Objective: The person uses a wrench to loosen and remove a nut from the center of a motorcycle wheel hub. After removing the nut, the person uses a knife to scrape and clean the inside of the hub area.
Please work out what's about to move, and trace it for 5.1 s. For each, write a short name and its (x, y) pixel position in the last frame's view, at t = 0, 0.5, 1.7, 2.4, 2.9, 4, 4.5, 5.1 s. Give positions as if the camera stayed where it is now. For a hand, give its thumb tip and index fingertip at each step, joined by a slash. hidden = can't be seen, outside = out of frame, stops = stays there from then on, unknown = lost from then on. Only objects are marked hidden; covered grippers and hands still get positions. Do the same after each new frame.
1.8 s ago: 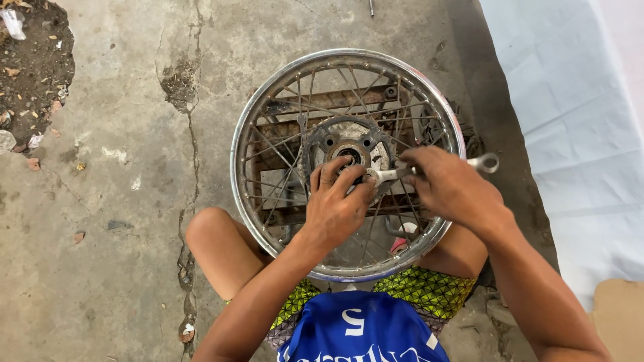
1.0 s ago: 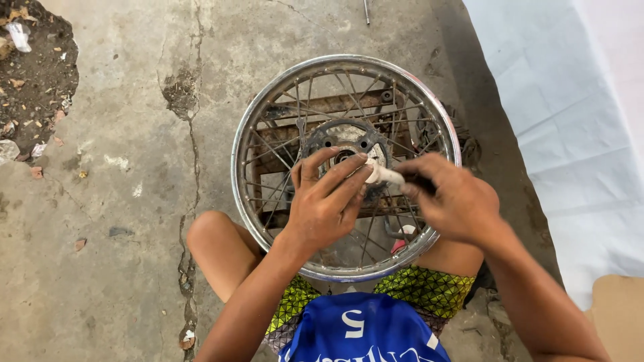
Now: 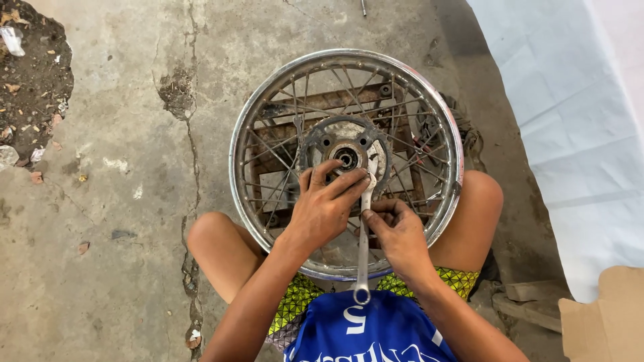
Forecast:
silver combination wrench: (364, 239) (385, 238) (427, 151) (388, 223) (374, 240) (384, 245) (408, 204) (399, 196)
left hand: (352, 189)/(367, 181) (352, 185)/(366, 182) (364, 184)/(367, 178) (360, 193)/(369, 184) (354, 188)/(366, 183) (364, 174)/(360, 167) (369, 169)/(363, 166) (377, 174)/(360, 171)
right hand: (366, 216)/(370, 210) (372, 215)/(381, 196) (394, 169)/(386, 164) (373, 212)/(381, 192) (377, 219)/(360, 231) (382, 230)/(371, 236) (399, 202)/(395, 197) (392, 197)/(393, 178)

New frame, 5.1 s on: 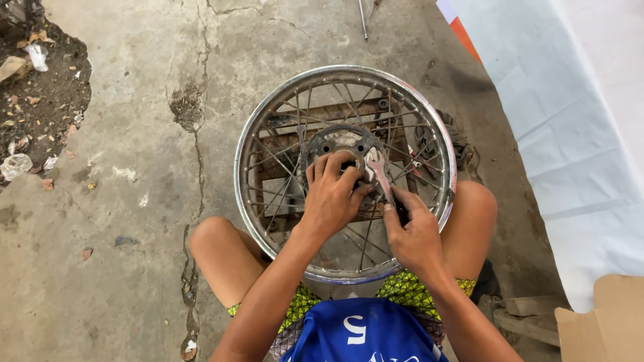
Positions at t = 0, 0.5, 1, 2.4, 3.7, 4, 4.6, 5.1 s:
silver combination wrench: (394, 206) (323, 169) (309, 146) (294, 156) (294, 156) (294, 156) (297, 138) (295, 132)
small metal nut: hidden (370, 164) (369, 177) stops
left hand: (374, 184)/(358, 180) (331, 150)/(340, 161) (315, 140)/(321, 127) (291, 137)/(304, 129) (292, 138)/(305, 130) (293, 138)/(305, 129) (324, 131)/(320, 131) (326, 126)/(320, 129)
right hand: (387, 206)/(389, 189) (372, 166)/(372, 158) (364, 178)/(376, 167) (365, 178)/(380, 176) (367, 179)/(374, 172) (369, 180)/(370, 170) (364, 182)/(371, 171) (362, 181)/(372, 175)

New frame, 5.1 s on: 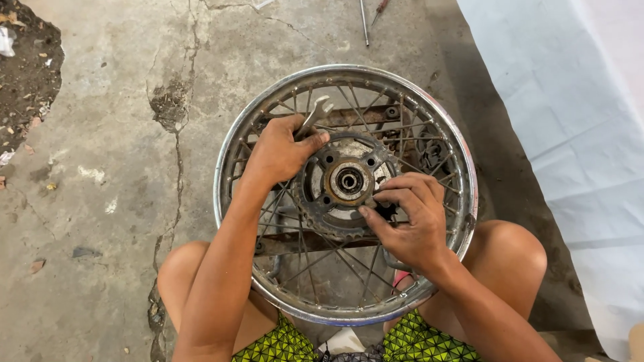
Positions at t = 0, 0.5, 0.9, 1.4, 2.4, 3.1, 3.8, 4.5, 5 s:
silver combination wrench: (289, 142) (292, 144) (292, 144) (292, 144) (299, 145) (294, 170) (298, 175) stops
left hand: (324, 138)/(317, 140) (327, 137)/(319, 141) (327, 137)/(318, 141) (327, 137)/(320, 141) (330, 140)/(329, 129) (346, 203)/(349, 150) (349, 200)/(350, 162) stops

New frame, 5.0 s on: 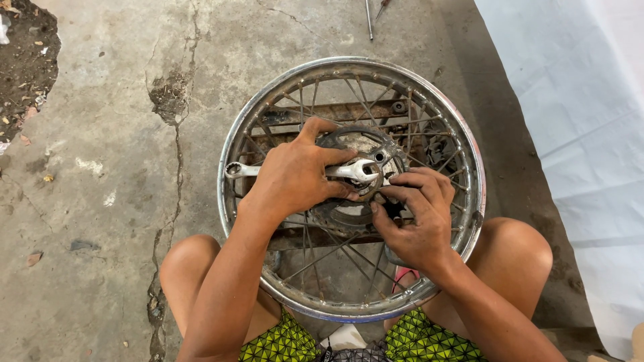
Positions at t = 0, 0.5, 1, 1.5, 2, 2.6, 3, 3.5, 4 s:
silver combination wrench: (301, 171) (302, 171) (302, 171) (302, 171) (301, 171) (301, 171) (301, 170) (302, 170) (332, 196)
left hand: (353, 195)/(356, 156) (353, 194)/(356, 157) (354, 194)/(357, 155) (353, 196)/(355, 156) (354, 194)/(356, 156) (353, 195)/(356, 157) (352, 194)/(355, 156) (352, 196)/(355, 155) (358, 212)/(370, 188)

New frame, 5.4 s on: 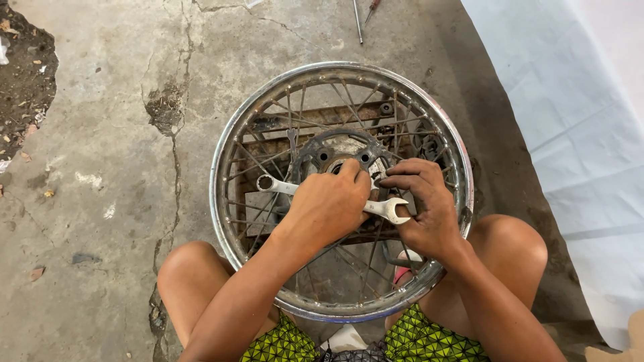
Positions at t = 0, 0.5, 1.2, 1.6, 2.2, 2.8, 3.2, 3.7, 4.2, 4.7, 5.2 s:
silver combination wrench: (333, 197) (332, 196) (316, 185) (302, 171) (324, 166) (430, 152) (409, 169) (425, 169) stops
dark toothed sprocket: (344, 181) (344, 181) (344, 181) (344, 181) (344, 181) (344, 181) (343, 183) (338, 184) (330, 178) (332, 179) (343, 187)
left hand: (354, 205)/(351, 189) (358, 203)/(348, 191) (368, 188)/(352, 166) (325, 166)/(333, 145) (340, 148)/(324, 144) (328, 153)/(321, 142) (346, 164)/(330, 137) (338, 177)/(320, 132) (326, 174)/(312, 129) (295, 145)/(294, 155) (303, 151)/(299, 175)
right hand: (390, 193)/(384, 182) (382, 200)/(378, 182) (429, 159)/(440, 157) (429, 156)/(436, 149) (396, 199)/(384, 189) (433, 175)/(437, 167) (413, 193)/(418, 178) (519, 160)/(516, 153) (458, 209)/(461, 216) (494, 219)/(488, 234) (550, 232)/(566, 199)

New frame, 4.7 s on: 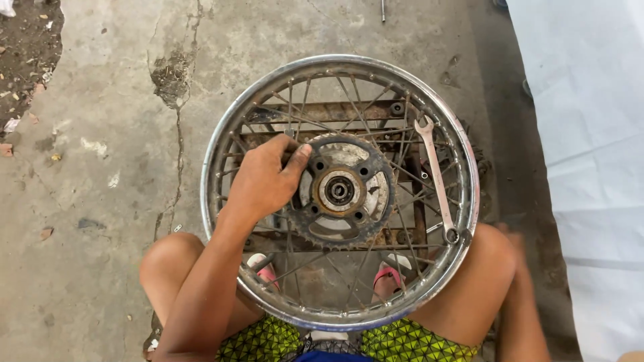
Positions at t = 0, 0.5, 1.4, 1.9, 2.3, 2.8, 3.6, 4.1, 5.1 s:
dark toothed sprocket: (339, 190) (350, 199) (334, 196) (335, 200) (335, 198) (334, 210) (337, 207) stops
black-handled scraper knife: hidden (575, 245) (414, 251) (406, 246) (374, 266) (381, 255) (379, 265) (360, 252) (368, 215)
left hand: (303, 148)/(301, 155) (310, 155)/(304, 179) (295, 167)/(301, 174) (299, 181)/(304, 170) (294, 186)/(298, 175) (299, 211)/(298, 202) (292, 201)/(294, 178) (290, 190)/(297, 170) (291, 194)/(296, 170)
right hand: (502, 222)/(492, 236) (563, 271)/(588, 237) (415, 286)/(425, 243) (412, 284)/(418, 241) (383, 301)/(381, 258) (381, 293)/(388, 243) (394, 296)/(376, 253) (367, 280)/(355, 250) (371, 243)/(366, 206)

